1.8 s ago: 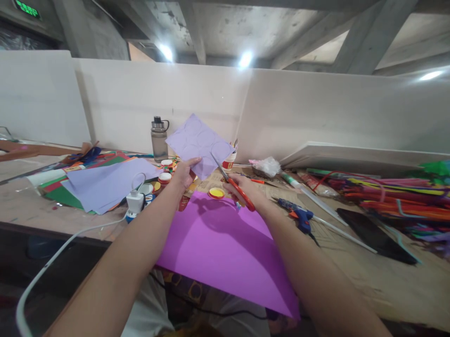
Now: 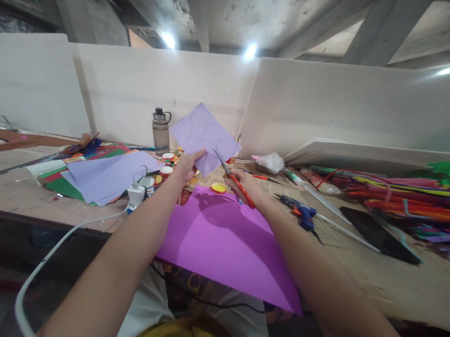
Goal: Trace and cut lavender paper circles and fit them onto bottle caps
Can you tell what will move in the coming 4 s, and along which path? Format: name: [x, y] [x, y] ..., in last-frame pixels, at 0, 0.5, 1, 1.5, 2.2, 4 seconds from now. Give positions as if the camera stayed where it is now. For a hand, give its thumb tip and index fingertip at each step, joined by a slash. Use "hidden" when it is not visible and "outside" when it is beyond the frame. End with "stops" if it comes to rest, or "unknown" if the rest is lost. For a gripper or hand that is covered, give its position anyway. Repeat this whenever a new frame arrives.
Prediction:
lavender paper with traced circles: [205, 139] [205, 139] [206, 139] [206, 138] [208, 140] [214, 147]
left hand: [206, 150]/[201, 139] [206, 150]/[201, 139] [208, 152]/[201, 138] [207, 152]/[202, 140] [211, 154]/[206, 139] [214, 154]/[211, 148]

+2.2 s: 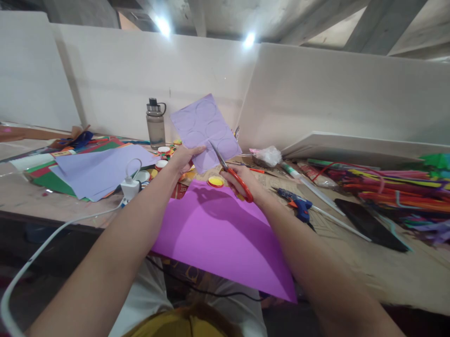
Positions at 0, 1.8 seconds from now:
lavender paper with traced circles: [205, 132] [211, 140]
left hand: [208, 147]/[202, 132] [211, 147]/[208, 141]

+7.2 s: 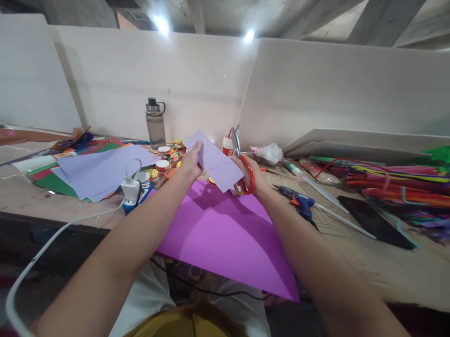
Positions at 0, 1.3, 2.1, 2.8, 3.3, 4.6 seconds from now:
red and yellow scissors: [241, 160] hidden [226, 168] stops
lavender paper with traced circles: [213, 161] [186, 135] [201, 136] stops
left hand: [202, 140]/[202, 141] [191, 136]/[188, 138] [208, 139]/[205, 143] stops

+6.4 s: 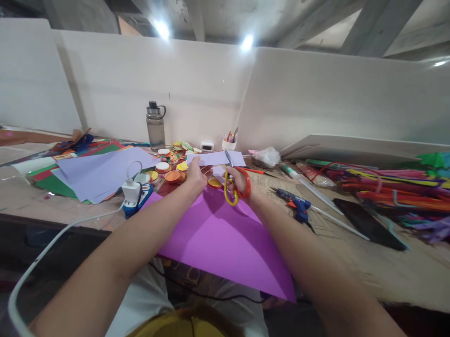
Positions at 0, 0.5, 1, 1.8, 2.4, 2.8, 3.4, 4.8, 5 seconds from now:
red and yellow scissors: [233, 175] [233, 177] [230, 175] [224, 172] [225, 173] [225, 173] [226, 172] hidden [245, 179]
lavender paper with traced circles: [213, 159] [211, 160] [195, 148] [213, 144] [213, 145] [213, 146] [214, 146] [208, 160] [208, 160]
left hand: [202, 156]/[203, 158] [202, 160]/[199, 160] [192, 152]/[191, 151] [212, 150]/[207, 152] [212, 147]/[207, 152] [211, 152]/[206, 154] [207, 150]/[207, 149] [212, 162]/[208, 161] [212, 161]/[209, 161]

